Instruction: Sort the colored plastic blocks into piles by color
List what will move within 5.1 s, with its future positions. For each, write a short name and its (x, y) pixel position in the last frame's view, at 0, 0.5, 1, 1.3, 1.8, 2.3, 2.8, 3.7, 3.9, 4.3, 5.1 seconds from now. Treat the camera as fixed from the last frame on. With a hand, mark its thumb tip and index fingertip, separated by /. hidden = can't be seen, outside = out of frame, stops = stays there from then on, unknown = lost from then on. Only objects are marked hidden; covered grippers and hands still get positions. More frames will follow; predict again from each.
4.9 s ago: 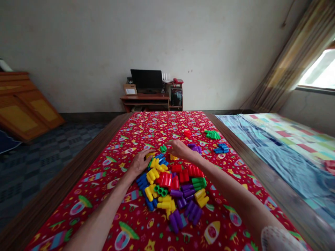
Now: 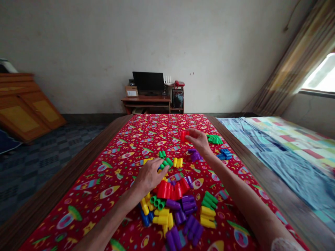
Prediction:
red plastic block: (184, 137) (197, 138) (200, 140) stops
green plastic block: (167, 162) (167, 162) (172, 155) (195, 141) (212, 140) hidden hidden hidden hidden hidden hidden
green plastic block: (147, 171) (147, 171) (147, 171) (147, 171) (147, 171) (147, 171) (147, 171) (146, 170) (147, 168) (147, 157) (223, 134)
left hand: (168, 165)/(165, 168) (167, 164)/(167, 158) (165, 164)/(165, 150) (159, 161)/(163, 159) (152, 159)/(155, 159) (149, 159)/(153, 160) (144, 158)/(148, 157) (143, 171)/(140, 171) (147, 172)/(142, 173) (147, 161)/(142, 158) (150, 155)/(152, 155)
right hand: (185, 138)/(184, 133) (200, 136)/(197, 136) (174, 159)/(176, 163) (197, 141)/(199, 147) (212, 137)/(214, 138) (208, 141)/(205, 135) (202, 138)/(200, 137) unknown

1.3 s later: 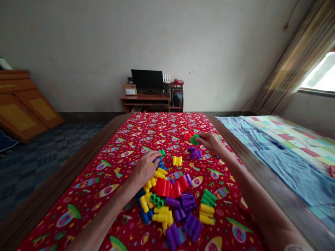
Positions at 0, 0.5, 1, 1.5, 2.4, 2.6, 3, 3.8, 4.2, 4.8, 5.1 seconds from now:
green plastic block: (194, 139) (211, 138) hidden hidden hidden hidden hidden hidden hidden hidden hidden
green plastic block: (146, 169) (146, 169) (146, 169) (146, 169) (145, 168) (146, 166) (146, 155) (222, 132) (219, 139) (222, 140) (222, 140)
left hand: (158, 159)/(162, 157) (151, 157)/(155, 157) (149, 158)/(152, 158) (143, 156)/(147, 155) (143, 169)/(139, 169) (146, 170)/(142, 171) (146, 159)/(141, 157) (149, 153)/(151, 153) (150, 154)/(151, 154) (148, 158)/(149, 152) (152, 160)/(155, 158)
right hand: (196, 139)/(198, 145) (211, 136)/(213, 136) (207, 139)/(204, 133) (201, 137)/(199, 135) unknown

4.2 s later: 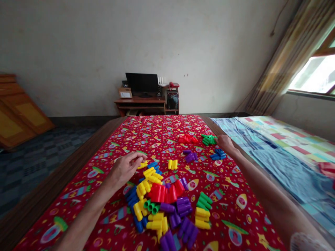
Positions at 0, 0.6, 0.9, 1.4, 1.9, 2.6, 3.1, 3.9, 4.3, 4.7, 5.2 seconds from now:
green plastic block: (151, 207) (151, 207) (151, 207) (151, 207) (162, 176) (215, 133) (212, 137) hidden hidden hidden hidden
green plastic block: (205, 202) (205, 202) (205, 202) (205, 202) (205, 202) (205, 202) (205, 202) (198, 183) (216, 127) (211, 135) hidden
left hand: (144, 159)/(145, 159) (143, 163)/(144, 156) (146, 165)/(150, 163) (154, 187)/(158, 181) (136, 181)/(142, 170) (137, 181)/(141, 174) (136, 182)/(142, 175) (143, 185)/(150, 176) stops
right hand: (216, 139)/(217, 142) (194, 145)/(194, 150) (167, 223)/(153, 202) (170, 202)/(164, 198) (168, 179)/(168, 177) (214, 133)/(215, 134) (215, 132)/(214, 137) (199, 187)/(193, 184) (217, 130)/(214, 131) (210, 130)/(211, 134) (203, 128)/(203, 134)

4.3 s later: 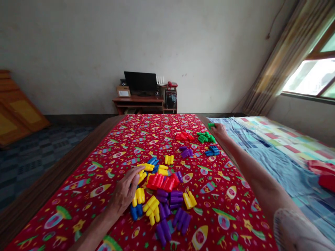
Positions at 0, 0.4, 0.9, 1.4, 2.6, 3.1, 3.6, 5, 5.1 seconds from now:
green plastic block: (211, 125) (207, 133) hidden hidden hidden hidden hidden hidden hidden
yellow plastic block: (169, 160) (169, 160) (169, 160) (166, 159) (210, 182) stops
yellow plastic block: hidden hidden (141, 176) (141, 176) (144, 178) (202, 170) hidden hidden (218, 178)
left hand: (138, 176)/(145, 170) (138, 179)/(145, 170) (139, 178)/(146, 171) (135, 174)/(142, 168) (144, 172)/(142, 164) (163, 172)/(168, 165) (143, 167)/(147, 162) (139, 170)/(143, 160) (139, 170)/(143, 159)
right hand: (211, 128)/(209, 130) (206, 129)/(207, 133) (199, 126)/(198, 132) (167, 162)/(163, 162) (209, 167)/(208, 169) (204, 174)/(199, 173) (204, 178)/(191, 172) (186, 167)/(184, 171) (165, 173)/(161, 174)

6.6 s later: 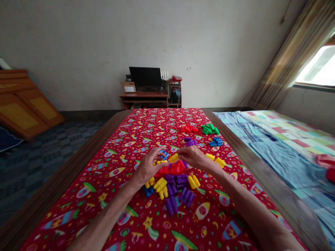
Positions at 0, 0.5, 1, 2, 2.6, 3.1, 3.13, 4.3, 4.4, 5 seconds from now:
yellow plastic block: (202, 164) (214, 171) stops
yellow plastic block: (173, 158) (208, 158) stops
purple plastic block: hidden hidden hidden hidden hidden (183, 142) (183, 142) (181, 149) (188, 141) (180, 145)
purple plastic block: (170, 178) (170, 178) (170, 178) (170, 178) (170, 178) (170, 178) (170, 178) (163, 160) (164, 161) (166, 159)
left hand: (167, 162)/(165, 148) (167, 169)/(169, 164) (177, 174)/(179, 170) (179, 178)/(184, 171) (170, 167)/(175, 163) (172, 181)/(175, 168) (171, 181)/(175, 169) (165, 161)/(163, 160) (166, 161)/(165, 160) (167, 160)/(168, 158)
right hand: (182, 157)/(180, 160) (209, 151)/(211, 155) (203, 153)/(203, 156) unknown

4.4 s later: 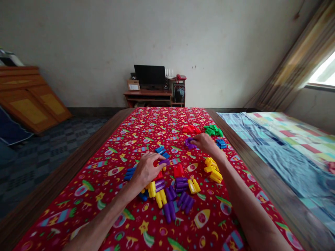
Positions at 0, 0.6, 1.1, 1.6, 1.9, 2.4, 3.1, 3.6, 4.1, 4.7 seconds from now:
purple plastic block: (189, 143) (181, 146) stops
purple plastic block: (163, 162) (165, 161) (169, 152) (193, 145) (193, 145) (193, 147) hidden hidden hidden hidden
purple plastic block: (181, 182) (181, 182) (181, 182) (181, 182) (181, 182) (181, 184) (197, 140) (197, 142) (194, 145) hidden
purple plastic block: (160, 185) (160, 185) (160, 185) (160, 185) (160, 185) (160, 185) hidden hidden (165, 175) (169, 160)
left hand: (165, 163)/(164, 162) (166, 162)/(168, 159) (166, 160)/(165, 155) (156, 159)/(160, 156) (161, 162)/(163, 158) (157, 172)/(160, 167) (159, 184)/(164, 176) (161, 183)/(168, 178) (166, 176)/(172, 172) (168, 162)/(167, 159)
right hand: (192, 144)/(193, 146) (200, 141)/(200, 145) (176, 151)/(174, 153) (200, 142)/(197, 144) (188, 145)/(185, 148) (176, 175)/(175, 175) (196, 144)/(191, 143) (202, 143)/(199, 144) (205, 143)/(204, 146) (179, 158)/(175, 157)

